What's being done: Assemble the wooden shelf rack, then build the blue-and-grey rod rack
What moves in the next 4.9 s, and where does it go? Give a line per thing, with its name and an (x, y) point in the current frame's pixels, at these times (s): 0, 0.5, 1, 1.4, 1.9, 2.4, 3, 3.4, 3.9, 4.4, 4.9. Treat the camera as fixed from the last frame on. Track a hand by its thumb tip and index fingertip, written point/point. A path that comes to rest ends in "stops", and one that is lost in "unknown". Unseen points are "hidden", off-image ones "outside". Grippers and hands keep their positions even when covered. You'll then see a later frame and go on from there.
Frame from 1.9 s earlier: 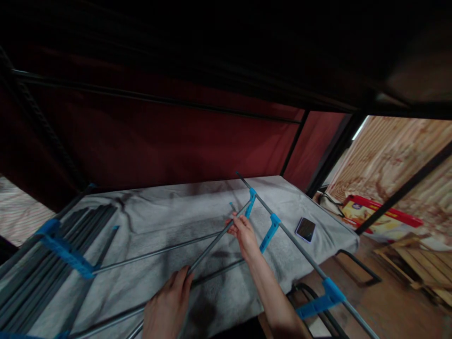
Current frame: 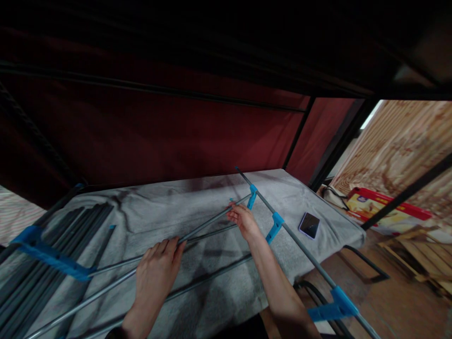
grey metal rod: (182, 240) (180, 229) (173, 224) (167, 217) (174, 218) (175, 219) (168, 214) (171, 215) (165, 216) (170, 215) (170, 214)
blue-and-grey rod rack frame: (201, 277) (201, 277) (201, 277) (184, 284) (185, 283) (184, 285) (186, 285) (188, 287) (172, 301) stops
left hand: (184, 245)/(178, 242) (182, 233)/(176, 228) (186, 225)/(181, 219) (181, 220)/(177, 213) (179, 221)/(177, 216) (180, 222)/(178, 216) (179, 215)/(177, 212) (181, 217)/(178, 218) (173, 217)/(176, 219) (107, 207)/(100, 194) (42, 226)/(46, 238)

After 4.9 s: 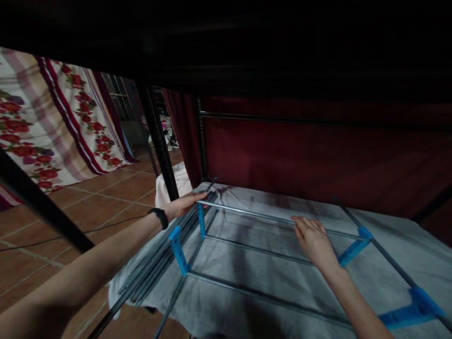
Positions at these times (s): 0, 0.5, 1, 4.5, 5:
grey metal rod: (265, 217) (261, 216) (264, 218) (274, 218) (271, 218)
blue-and-grey rod rack frame: (254, 293) (248, 290) (249, 292) (267, 288) (264, 294)
left hand: (210, 195)/(208, 202) (210, 198)/(207, 202) (208, 194)/(207, 200) (213, 203)/(210, 202) (216, 203)/(210, 201)
right hand: (297, 228)/(291, 218) (215, 213)/(209, 203) (215, 209)/(206, 202) (358, 252)/(363, 239) unknown

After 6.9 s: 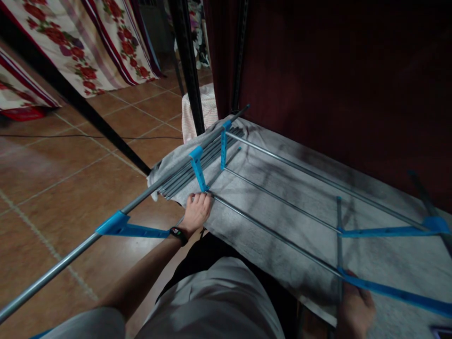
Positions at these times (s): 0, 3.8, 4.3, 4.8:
grey metal rod: (304, 173) (293, 173) (296, 174) (301, 175)

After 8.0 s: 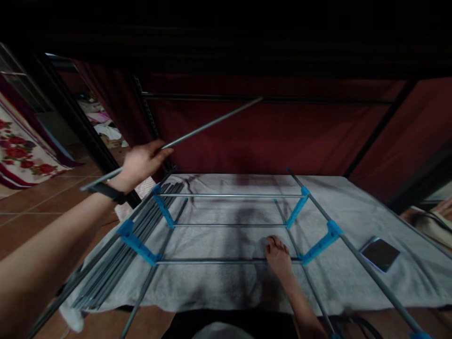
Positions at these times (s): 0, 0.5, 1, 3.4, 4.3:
grey metal rod: (177, 142) (225, 214) (228, 244) (229, 238) (229, 239)
left hand: (170, 150)/(163, 149) (207, 208)/(211, 208) (214, 239)/(220, 238) stops

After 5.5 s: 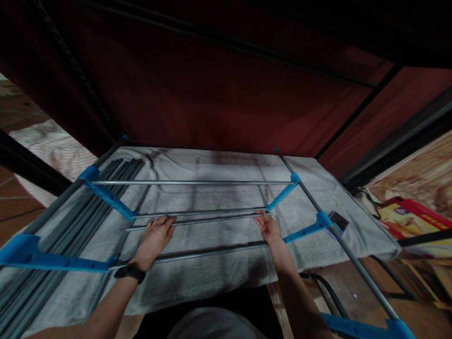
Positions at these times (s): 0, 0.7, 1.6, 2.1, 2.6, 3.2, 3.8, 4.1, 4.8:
left hand: (173, 226)/(175, 220) (171, 228)/(177, 224) (170, 227)/(175, 225) (170, 229)/(176, 226) (170, 230)/(176, 225) (169, 230)/(176, 221) (164, 230)/(172, 222) stops

